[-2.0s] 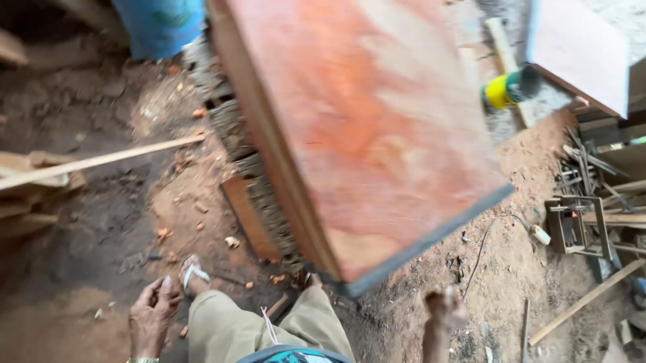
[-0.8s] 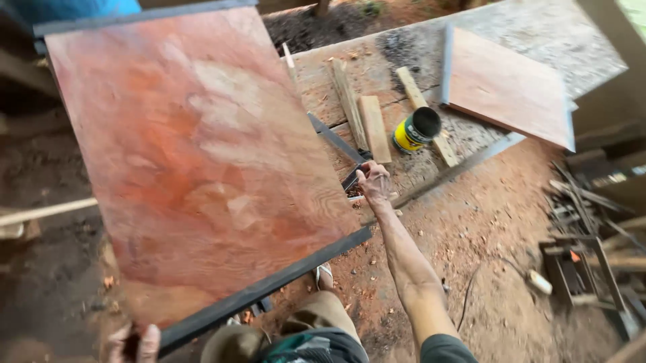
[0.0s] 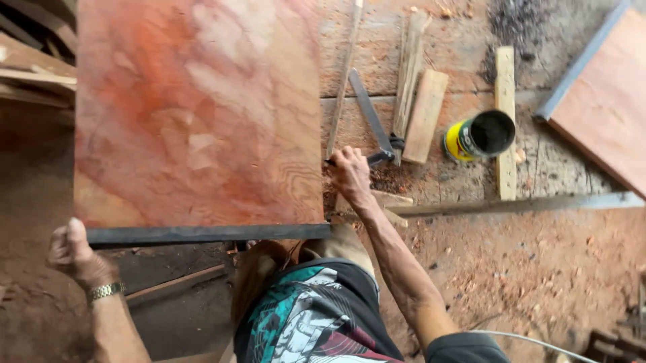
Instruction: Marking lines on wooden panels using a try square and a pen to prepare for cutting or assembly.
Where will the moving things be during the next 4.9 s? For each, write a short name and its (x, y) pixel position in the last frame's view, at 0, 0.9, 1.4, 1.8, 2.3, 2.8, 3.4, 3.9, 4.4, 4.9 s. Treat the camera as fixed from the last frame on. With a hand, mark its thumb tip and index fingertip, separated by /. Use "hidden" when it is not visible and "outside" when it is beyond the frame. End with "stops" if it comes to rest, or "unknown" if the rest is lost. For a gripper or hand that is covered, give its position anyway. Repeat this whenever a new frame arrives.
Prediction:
try square with steel blade and black handle: (374, 123) (402, 142) (299, 203) (306, 194) (307, 189) stops
pen with black cap: (331, 162) (437, 178) (335, 281) (327, 262) (339, 253) (341, 253) (338, 253) (347, 301) (342, 285) (340, 274)
large reddish plywood panel with black edge strips: (200, 91) (212, 107) (192, 146) stops
left hand: (73, 225)/(81, 239) (69, 226)/(56, 224) (279, 293)/(297, 249) (274, 263)/(305, 232) (281, 258)/(307, 230) (280, 258)/(308, 228) (282, 259)/(307, 232) (277, 262)/(307, 232) (281, 258)/(305, 237) (278, 259)/(306, 238)
right hand: (332, 164)/(334, 161) (407, 169)/(425, 156) (317, 263)/(330, 250) (306, 248)/(329, 223) (311, 241)/(321, 223) (313, 242)/(322, 224) (312, 242)/(321, 224) (400, 314)/(357, 279) (333, 261)/(329, 254) (328, 250)/(326, 247)

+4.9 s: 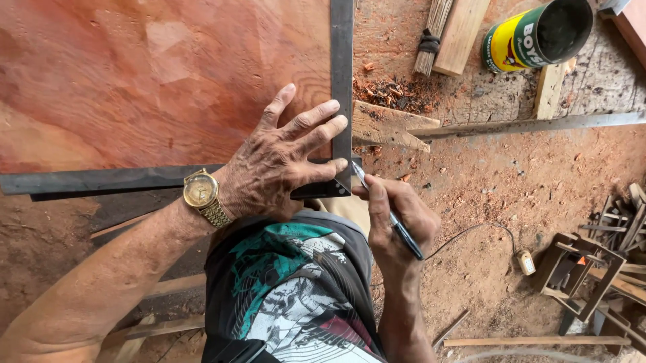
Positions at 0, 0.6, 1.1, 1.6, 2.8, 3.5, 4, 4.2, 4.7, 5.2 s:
try square with steel blade and black handle: (342, 101) (338, 101) (132, 165) (22, 158) (4, 121) outside outside outside outside outside
pen with black cap: (391, 215) (445, 288) (246, 284) (14, 280) (27, 225) (9, 214) outside (0, 209) outside outside
left hand: (305, 196)/(341, 169) (303, 196)/(316, 181) (147, 243)/(146, 230) (22, 281)/(5, 270) (34, 201)/(52, 207) (26, 194)/(13, 163) (12, 194)/outside (16, 194)/(1, 163) outside outside
right hand: (373, 186)/(369, 181) (409, 237)/(387, 239) (175, 265)/(138, 231) (96, 253)/(50, 225) (69, 217)/(35, 199) (60, 225)/(24, 198) (81, 213)/(14, 186) (87, 219)/(0, 183) (65, 227)/outside (50, 226)/outside

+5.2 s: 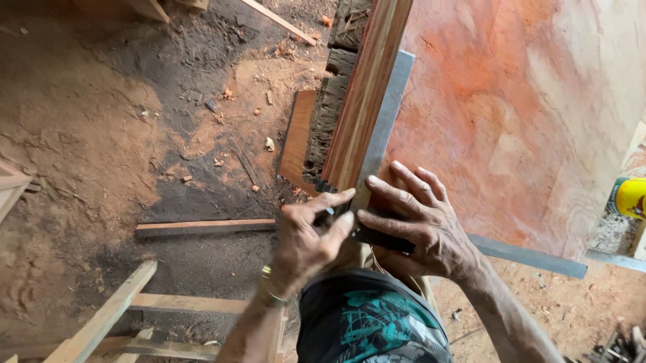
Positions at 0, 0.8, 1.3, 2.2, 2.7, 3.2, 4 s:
try square with steel blade and black handle: (380, 141) (378, 153) (374, 156) (375, 157) (377, 156) (378, 151) (416, 192)
pen with black cap: (325, 217) (287, 188) (311, 255) (335, 252) (321, 248) (334, 247) (322, 216)
left hand: (350, 214)/(353, 188) (285, 169)/(304, 164) (329, 267)/(321, 247) (354, 251)/(345, 238) (340, 247)/(327, 237) (354, 249)/(342, 238) (351, 216)/(341, 196)
right hand: (376, 251)/(362, 217) (393, 254)/(361, 218) (376, 255)/(360, 220) (384, 257)/(357, 218) (380, 260)/(356, 219) (389, 257)/(356, 215) (411, 253)/(428, 231)

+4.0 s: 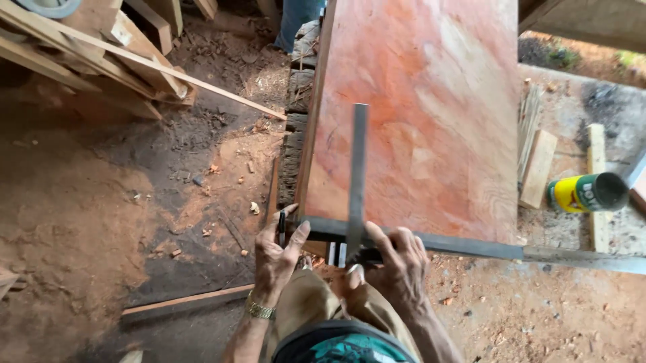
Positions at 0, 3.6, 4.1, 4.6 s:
try square with steel blade and black handle: (356, 197) hidden hidden (386, 181)
pen with black cap: (283, 228) outside outside outside
long thin wooden strip: (156, 67) outside outside outside
left hand: (306, 223)/(298, 210) outside outside outside

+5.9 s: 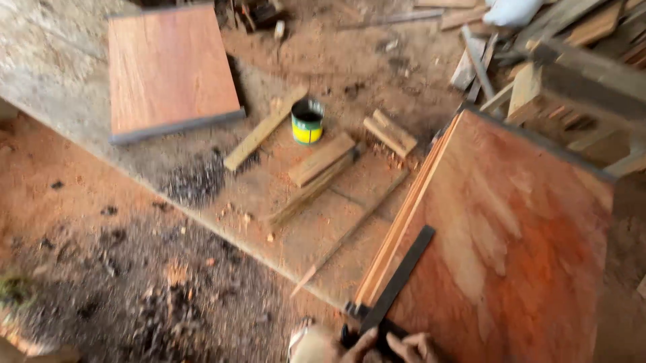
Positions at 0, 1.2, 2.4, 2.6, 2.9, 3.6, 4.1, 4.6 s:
try square with steel blade and black handle: (392, 290) (391, 270) (391, 268) (391, 267) (392, 264) (400, 246) (384, 277) (386, 277)
pen with black cap: hidden (345, 329) (342, 327) (342, 326) (347, 319) (366, 248) (404, 219) (400, 226)
left hand: (365, 336)/(357, 328) (370, 325)/(373, 322) (369, 324)/(373, 326) (370, 323)/(372, 325) (370, 311)/(370, 326) (405, 248)/(385, 234) (413, 223)/(409, 218) (411, 229)/(414, 207)
right hand: (389, 347)/(392, 336) (386, 341)/(390, 320) (383, 335)/(390, 316) (383, 335)/(390, 315) (383, 334)/(390, 315) (381, 339)/(373, 302) stops

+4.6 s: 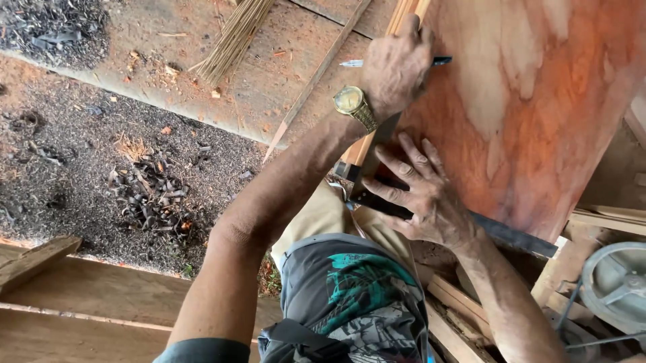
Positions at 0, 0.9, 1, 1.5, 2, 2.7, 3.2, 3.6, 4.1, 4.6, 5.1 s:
try square with steel blade and black handle: (380, 141) (388, 128) (389, 126) (389, 123) (391, 121) (390, 121) (451, 190) (467, 187) (538, 218) (572, 210) (575, 204)
pen with black cap: (396, 63) (305, 55) (325, 142) (319, 178) (334, 222) (331, 211) (406, 235) (461, 252) (567, 300) (542, 275) (543, 267)
left hand: (411, 65)/(419, 28) (342, 71)/(348, 59) (345, 150)/(345, 115) (340, 200)/(340, 182) (348, 210)/(352, 185) (341, 211)/(340, 203) (379, 259)/(375, 240) (441, 262)/(445, 249) (500, 280)/(530, 263) (533, 264)/(567, 257) (530, 260)/(569, 249)
right hand: (379, 212)/(367, 183) (378, 217)/(365, 180) (376, 217)/(365, 179) (379, 215)/(365, 179) (378, 215)/(365, 179) (378, 215)/(366, 179) (432, 249)/(430, 232) (478, 263)/(478, 247) (587, 318)/(570, 299) (540, 262)/(531, 258) (535, 256)/(549, 243)

